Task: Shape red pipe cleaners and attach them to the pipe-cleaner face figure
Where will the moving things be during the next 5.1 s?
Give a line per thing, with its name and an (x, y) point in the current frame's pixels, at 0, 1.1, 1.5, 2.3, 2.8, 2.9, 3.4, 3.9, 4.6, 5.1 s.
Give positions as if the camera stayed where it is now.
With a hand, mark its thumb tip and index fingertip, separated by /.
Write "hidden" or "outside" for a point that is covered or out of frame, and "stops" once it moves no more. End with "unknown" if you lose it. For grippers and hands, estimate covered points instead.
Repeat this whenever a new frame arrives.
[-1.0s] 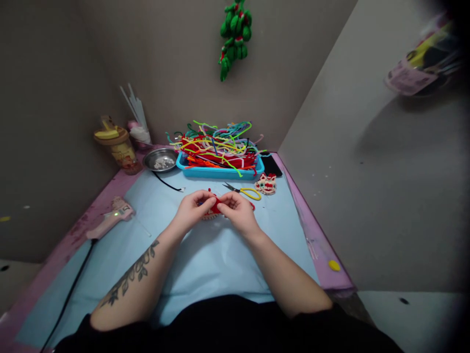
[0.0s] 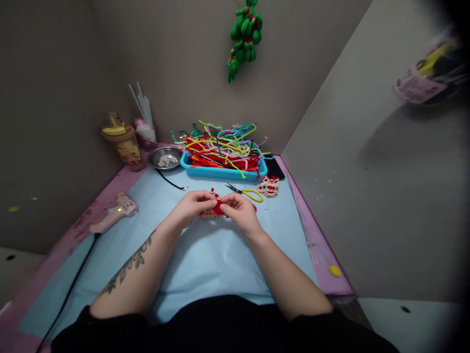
left hand: (219, 203)/(217, 204) (216, 197)/(215, 201) (214, 195)/(212, 199) (217, 196)/(215, 202) (218, 200)/(214, 204) (218, 198)/(217, 199) (221, 202)/(218, 208) (219, 204)/(218, 210) (222, 204)/(219, 210) (224, 202)/(221, 209)
right hand: (219, 206)/(222, 203) (222, 200)/(222, 198) (215, 205)/(218, 204) (218, 207)/(224, 211) (219, 204)/(221, 201) (221, 203)/(224, 199) (224, 202)/(229, 194) (224, 203)/(229, 194) (224, 205)/(229, 195) (228, 201)/(233, 194)

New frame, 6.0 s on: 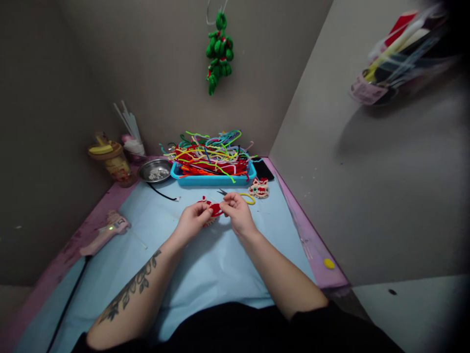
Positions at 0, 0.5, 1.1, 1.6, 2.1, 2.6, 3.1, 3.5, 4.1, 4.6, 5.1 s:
red pipe cleaner: (216, 209) (211, 203) (213, 206) (222, 215) (227, 219) (220, 210) (217, 210) (216, 212) (216, 212) (217, 211) (212, 205)
left hand: (214, 211)/(211, 216) (209, 203)/(208, 208) (214, 208)/(211, 214) (215, 209)/(217, 215) (227, 225)/(224, 225) (223, 213)/(214, 207) (218, 213)/(213, 207) (216, 212)/(213, 211) (217, 212)/(212, 213) (217, 210)/(215, 208) (212, 206)/(206, 203)
right hand: (220, 205)/(226, 200) (217, 202)/(218, 202) (218, 203)/(219, 206) (225, 208)/(224, 211) (229, 213)/(229, 215) (223, 204)/(224, 208) (217, 204)/(219, 213) (219, 203)/(220, 212) (219, 204)/(220, 214) (217, 204)/(220, 213) (217, 204)/(220, 208)

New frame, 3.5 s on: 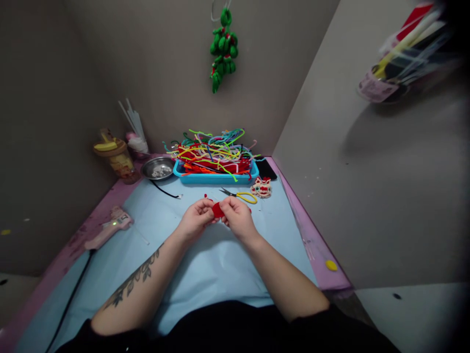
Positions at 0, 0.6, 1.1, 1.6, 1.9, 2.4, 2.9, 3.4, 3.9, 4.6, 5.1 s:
red pipe cleaner: (217, 210) (218, 210) (218, 209) (214, 203) (215, 203) (224, 214) (225, 225) (219, 212) (201, 192) (201, 159) (215, 153)
left hand: (217, 210)/(214, 209) (218, 210)/(214, 211) (218, 208)/(216, 206) (213, 204)/(207, 201) (215, 205)/(210, 202) (216, 205)/(216, 205) (228, 221)/(223, 219) (220, 212)/(214, 207) (201, 190)/(201, 182) (183, 156)/(179, 149) (184, 152)/(181, 157)
right hand: (220, 201)/(221, 210) (220, 202)/(221, 212) (219, 202)/(222, 211) (219, 202)/(221, 206) (220, 201)/(222, 205) (227, 208)/(227, 211) (226, 219)/(225, 221) (220, 209)/(218, 207) (212, 196)/(216, 199) (220, 162)/(222, 165) (232, 162)/(233, 165)

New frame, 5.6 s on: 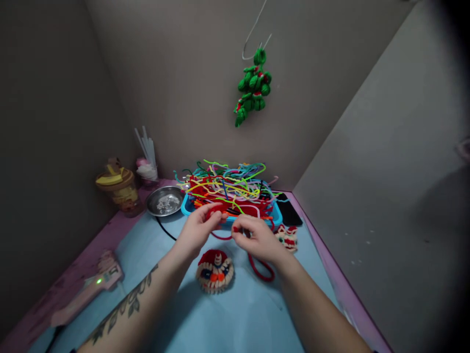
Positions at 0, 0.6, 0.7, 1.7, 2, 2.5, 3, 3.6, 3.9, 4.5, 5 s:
red pipe cleaner: (222, 233) (231, 225) (233, 220) (231, 221) (238, 231) (232, 223) (236, 219) (236, 221) (234, 233) (235, 246) (242, 242)
left hand: (227, 213)/(223, 206) (234, 229)/(230, 205) (233, 225)/(231, 217) (221, 218)/(215, 227) (235, 231)/(237, 225) (228, 216)/(226, 223) (233, 223)/(231, 232) (230, 226)/(227, 233) (234, 227)/(232, 231) (232, 224)/(231, 229) (230, 221)/(228, 227)
right hand: (234, 234)/(235, 239) (235, 222)/(237, 228) (239, 221)/(241, 226) (246, 228)/(245, 222) (242, 232)/(241, 227) (229, 225)/(233, 227) (242, 216)/(246, 214) (244, 220)/(247, 213) (238, 227)/(241, 222) (235, 230)/(237, 235) (231, 223)/(236, 226)

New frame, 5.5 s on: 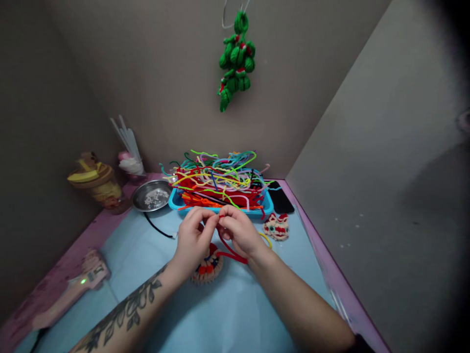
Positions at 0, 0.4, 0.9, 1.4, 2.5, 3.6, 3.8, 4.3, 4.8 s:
red pipe cleaner: (226, 244) (229, 253) (221, 235) (218, 236) (203, 249) (220, 222) (223, 222) (221, 242) (220, 248)
left hand: (216, 217)/(217, 223) (212, 212)/(212, 218) (212, 212)/(210, 219) (209, 210)/(207, 219) (215, 219)/(213, 222) (223, 224)/(220, 233) (225, 225)/(220, 236) (229, 231)/(223, 236) (222, 221)/(218, 230)
right hand: (219, 222)/(221, 220) (219, 220)/(219, 216) (220, 218)/(216, 223) (216, 221)/(216, 218) (213, 223)/(215, 226) (223, 211)/(224, 214) (224, 209)/(225, 216) (228, 215)/(226, 219) (223, 216)/(221, 210)

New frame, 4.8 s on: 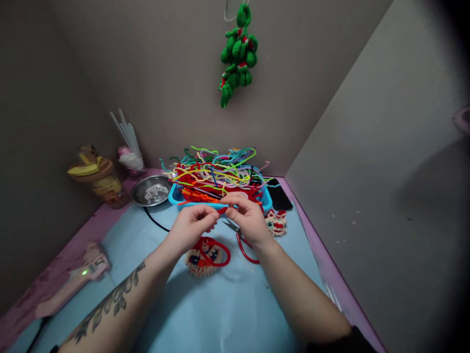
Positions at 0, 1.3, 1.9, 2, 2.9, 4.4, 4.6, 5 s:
red pipe cleaner: (219, 241) (215, 245) (220, 213) (221, 212) (220, 222) (222, 216) stops
left hand: (221, 215)/(217, 224) (214, 219)/(213, 226) (218, 216)/(218, 220) (222, 216)/(220, 217) (223, 218)/(218, 225) (221, 219)/(224, 218) (218, 213)/(221, 210) (220, 215)/(221, 215)
right hand: (222, 210)/(220, 205) (221, 217)/(217, 218) (225, 209)/(225, 215) (224, 208)/(225, 213) (227, 204)/(223, 202) (228, 208)/(227, 212) (228, 206)/(228, 211) (230, 205)/(229, 210)

